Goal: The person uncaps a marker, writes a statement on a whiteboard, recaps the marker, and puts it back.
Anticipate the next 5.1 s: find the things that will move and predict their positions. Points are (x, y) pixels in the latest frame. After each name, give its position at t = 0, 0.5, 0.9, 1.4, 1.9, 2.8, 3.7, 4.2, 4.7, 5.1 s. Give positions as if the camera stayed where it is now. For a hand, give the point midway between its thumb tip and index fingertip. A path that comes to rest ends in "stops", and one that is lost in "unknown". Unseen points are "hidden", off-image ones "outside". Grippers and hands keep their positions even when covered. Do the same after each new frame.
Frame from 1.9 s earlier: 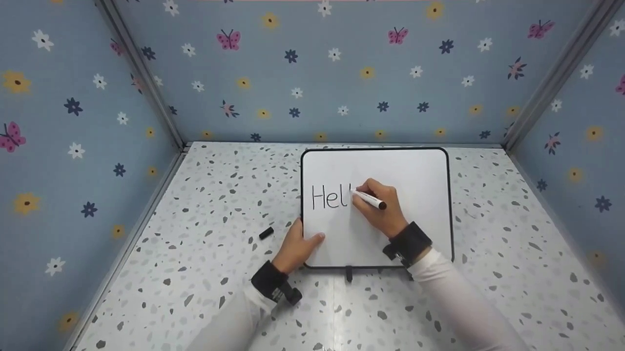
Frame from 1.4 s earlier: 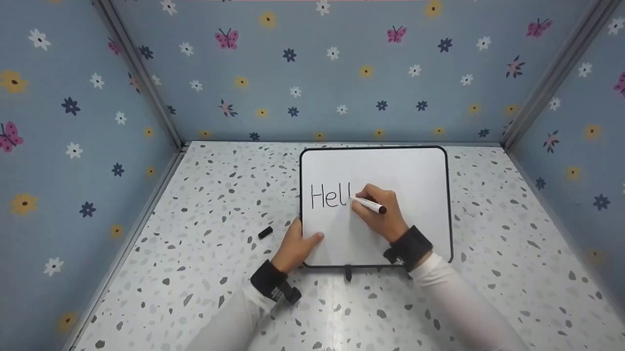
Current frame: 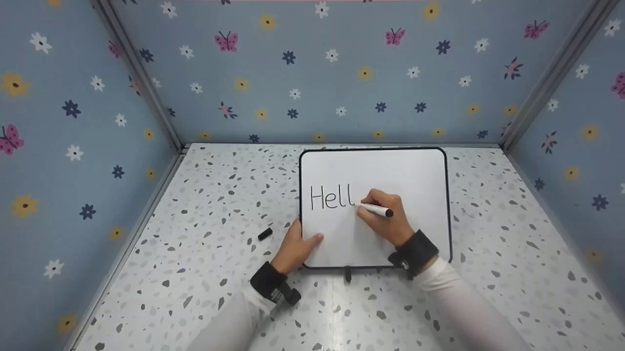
white marker with black end: (376, 209) (379, 205) (377, 206) (379, 211) (383, 213) (385, 205) (378, 205) (395, 201) stops
right hand: (358, 203) (360, 196) (359, 198) (360, 203) (364, 204) (367, 197) (360, 196) (376, 191) stops

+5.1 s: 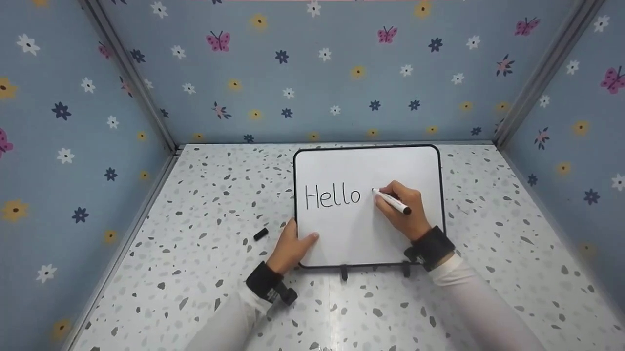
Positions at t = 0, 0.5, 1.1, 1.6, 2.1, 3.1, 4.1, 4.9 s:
white marker with black end: (394, 202) (394, 207) (397, 205) (398, 201) (400, 207) (404, 199) (408, 202) (411, 207)
right hand: (375, 192) (376, 199) (379, 197) (380, 193) (383, 200) (386, 191) (389, 193) (393, 200)

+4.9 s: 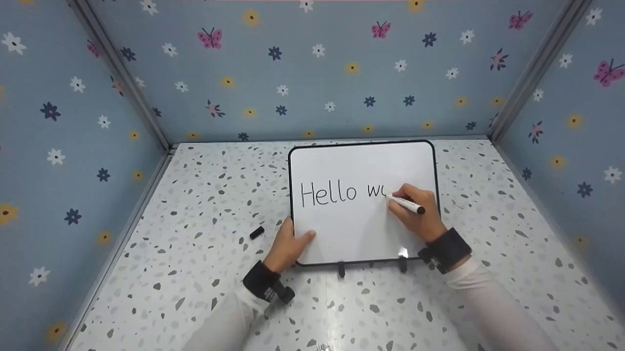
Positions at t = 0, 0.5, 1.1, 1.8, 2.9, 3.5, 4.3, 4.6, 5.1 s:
white marker with black end: (406, 203) (410, 199) (409, 195) (403, 198) (413, 194) (413, 202) (414, 200) (414, 197) (417, 195)
right hand: (389, 197) (393, 193) (391, 187) (385, 190) (394, 185) (395, 193) (395, 192) (396, 188) (398, 186)

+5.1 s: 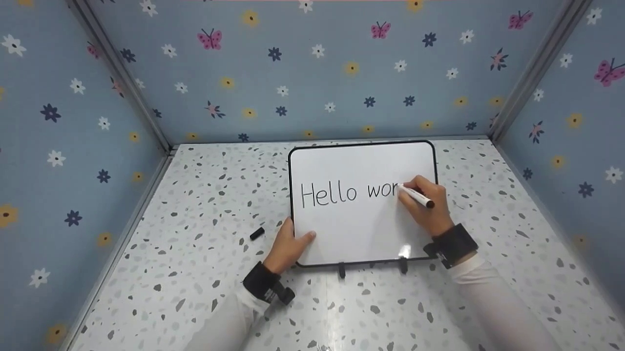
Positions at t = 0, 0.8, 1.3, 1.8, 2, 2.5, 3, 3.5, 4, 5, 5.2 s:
white marker with black end: (417, 196) (422, 192) (422, 188) (421, 190) (421, 192) (421, 199) (423, 202) (427, 200) (430, 200) (434, 193) (432, 193)
right hand: (398, 187) (403, 183) (403, 178) (403, 180) (403, 183) (404, 191) (406, 195) (410, 195) (411, 193) (415, 185) (413, 185)

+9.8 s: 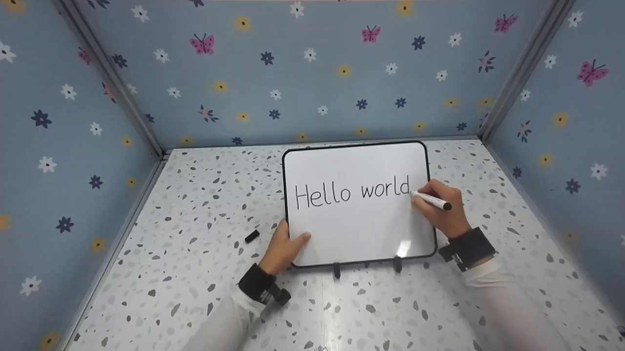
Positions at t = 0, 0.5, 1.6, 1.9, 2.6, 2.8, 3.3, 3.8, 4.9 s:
white marker with black end: (433, 200) (439, 188) (436, 193) (436, 196) (439, 198) stops
right hand: (413, 191) (419, 179) (418, 186) (418, 188) (420, 190) stops

